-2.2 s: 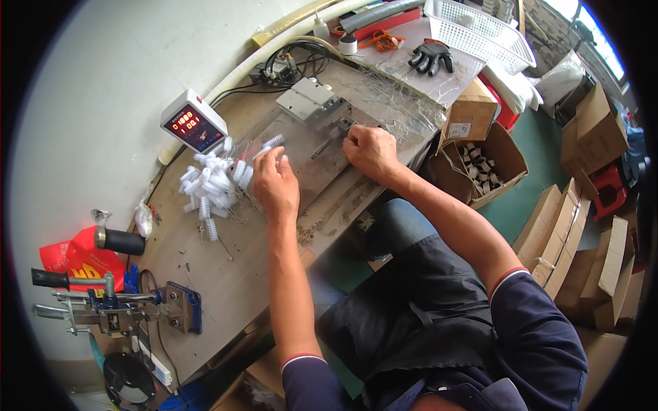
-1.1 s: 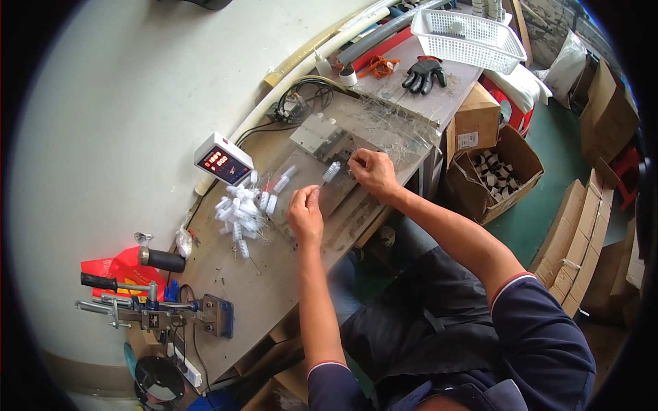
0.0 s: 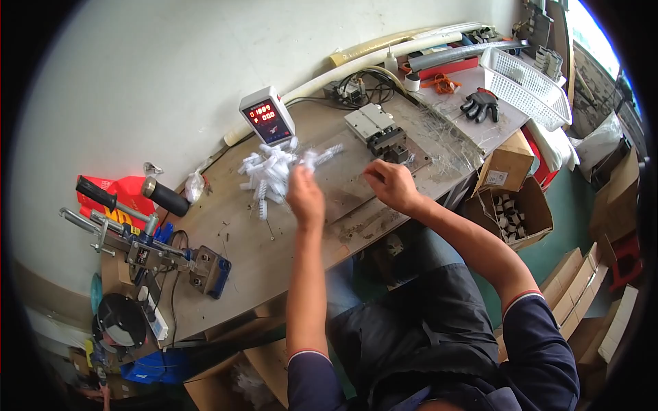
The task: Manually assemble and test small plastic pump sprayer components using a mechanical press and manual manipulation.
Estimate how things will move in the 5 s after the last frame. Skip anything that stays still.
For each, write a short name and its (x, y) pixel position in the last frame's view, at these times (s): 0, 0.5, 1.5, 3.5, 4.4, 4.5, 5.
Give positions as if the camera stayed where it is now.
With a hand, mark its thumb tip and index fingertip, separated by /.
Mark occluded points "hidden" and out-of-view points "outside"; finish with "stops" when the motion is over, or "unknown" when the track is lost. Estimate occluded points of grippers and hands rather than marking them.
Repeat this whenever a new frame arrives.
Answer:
small white bristle brush on wire stem: (307, 160) (286, 163) (294, 158) (275, 162) (289, 160) (287, 162) (315, 164)
small white bristle brush on wire stem: (323, 157) (323, 157) hidden (381, 165) (395, 157) (393, 158) (383, 156)
left hand: (308, 171)/(305, 169) (288, 170)/(284, 168) (295, 169)/(291, 166) (285, 171)/(282, 168) (291, 170)/(287, 167) (290, 171)/(286, 168) (315, 172)/(312, 172)
right hand: (366, 174)/(366, 171) (326, 159)/(321, 157) (321, 137)/(317, 134) (387, 175)/(392, 176) (402, 167)/(404, 169) (401, 167)/(403, 169) (396, 159)/(401, 165)

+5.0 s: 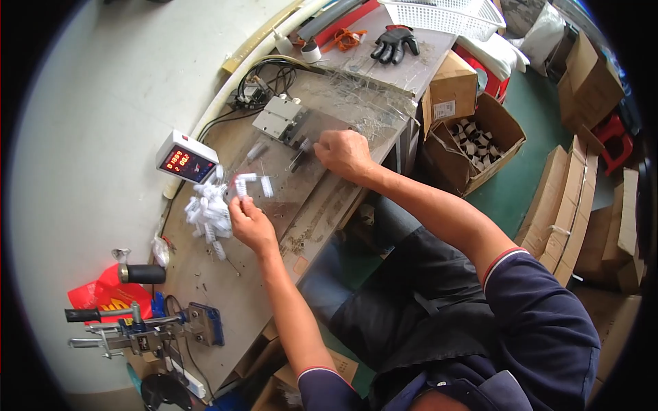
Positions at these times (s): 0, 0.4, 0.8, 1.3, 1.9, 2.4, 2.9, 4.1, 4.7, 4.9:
small white bristle brush on wire stem: (241, 188) (290, 157) (300, 150) (246, 175) (222, 208) (219, 211) (223, 206) (262, 165) (301, 152) (281, 163)
small white bristle brush on wire stem: (305, 146) (305, 146) (305, 147) (248, 171) hidden hidden hidden (264, 161) (304, 148) (285, 158)
small white bristle brush on wire stem: (266, 186) (266, 186) (266, 186) (266, 186) (266, 186) (282, 179) (313, 148) hidden (308, 143) (288, 154)
left hand: (244, 197)/(242, 196) (286, 169)/(282, 170) (296, 165)/(292, 165) (252, 191)/(252, 194) (230, 204)/(232, 201) (228, 205)/(231, 203) (232, 204)/(233, 201) (267, 183)/(266, 178) (295, 171)/(292, 163) (280, 184)/(275, 178)
right hand: (317, 146)/(326, 148) (316, 150)/(325, 154) (316, 149)/(323, 151) (310, 160)/(318, 160) (274, 171)/(269, 171) (301, 178)/(308, 176) (326, 153)/(331, 153) (319, 149)/(326, 150) stops

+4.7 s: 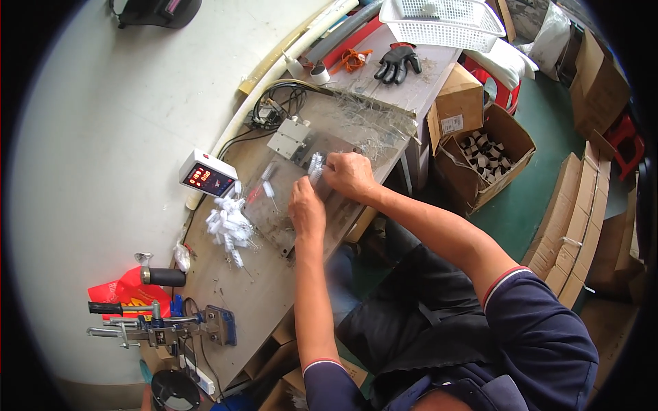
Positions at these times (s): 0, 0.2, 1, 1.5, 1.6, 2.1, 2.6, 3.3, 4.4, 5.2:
small white bristle brush on wire stem: (315, 169) (296, 179) (248, 216) (245, 217) (245, 215) (247, 215) (247, 216) (295, 179) (298, 210) (218, 352)
small white bristle brush on wire stem: (317, 165) (299, 175) hidden hidden hidden hidden hidden (297, 173) (300, 201) (216, 347)
small white bristle brush on wire stem: (320, 161) (303, 170) hidden hidden hidden hidden hidden (298, 167) (302, 196) (216, 343)
small white bristle brush on wire stem: (268, 189) (268, 189) (271, 187) (307, 190) (324, 173) (324, 164) (324, 163) hidden (306, 191) (218, 342)
left hand: (309, 187)/(306, 179) (295, 198)/(291, 192) (255, 209)/(259, 206) (249, 210)/(254, 207) (250, 209)/(255, 206) (254, 209)/(258, 206) (253, 209)/(257, 207) (297, 187)/(297, 187) (298, 218)/(295, 216) (224, 355)/(229, 352)
right hand: (326, 167)/(334, 169) (328, 167)/(335, 168) (276, 200)/(284, 196) (321, 195)/(327, 193) (338, 182)/(343, 180) (337, 171)/(342, 169) (336, 171)/(340, 169) (324, 171)/(334, 171) (312, 189)/(314, 193) (234, 268)/(229, 262)

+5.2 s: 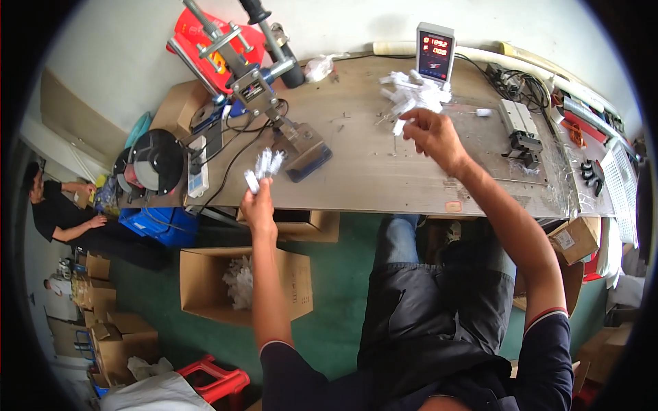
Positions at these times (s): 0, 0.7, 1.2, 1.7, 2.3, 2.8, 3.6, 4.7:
small white bristle brush on wire stem: (261, 170) (271, 142) (273, 140) (272, 141) (269, 140) (260, 145) (211, 257) hidden
small white bristle brush on wire stem: (265, 163) (276, 138) (278, 135) (278, 137) (274, 135) (266, 139) (210, 252) hidden
small white bristle brush on wire stem: (269, 160) (282, 137) (283, 134) (282, 136) (278, 135) (272, 138) (214, 250) hidden
small white bristle brush on wire stem: (277, 161) (287, 140) (288, 138) (286, 140) (284, 138) (277, 142) (217, 248) hidden
steel press lever with black grip: (253, 8) hidden hidden (313, 104) (330, 121) (324, 115) hidden outside
left hand: (265, 178)/(270, 181) (272, 152)/(277, 156) (273, 149)/(276, 153) (274, 150)/(275, 156) (269, 149)/(270, 154) (264, 151)/(260, 158) (222, 258)/(224, 258) (450, 113)/(452, 111)
right hand: (407, 130)/(401, 120) (274, 13)/(289, 16) outside (337, 117)/(323, 106) (340, 148)/(326, 139) (340, 142)/(324, 133) (406, 125)/(398, 98) (485, 174)/(485, 172)

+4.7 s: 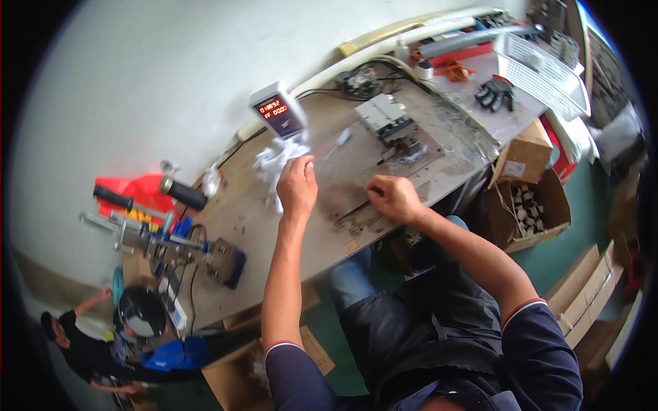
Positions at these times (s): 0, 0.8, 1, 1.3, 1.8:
small white bristle brush on wire stem: (343, 137) (370, 165) (394, 158) (401, 153) (399, 150)
left hand: (308, 165)/(309, 161) (376, 188)/(374, 190) (366, 175)/(363, 173) (334, 166)/(334, 165) (337, 168)/(336, 165)
right hand: (371, 193)/(370, 190) (379, 180)/(378, 181) (400, 173)/(400, 173) (409, 165)/(409, 164) (408, 162)/(409, 162)

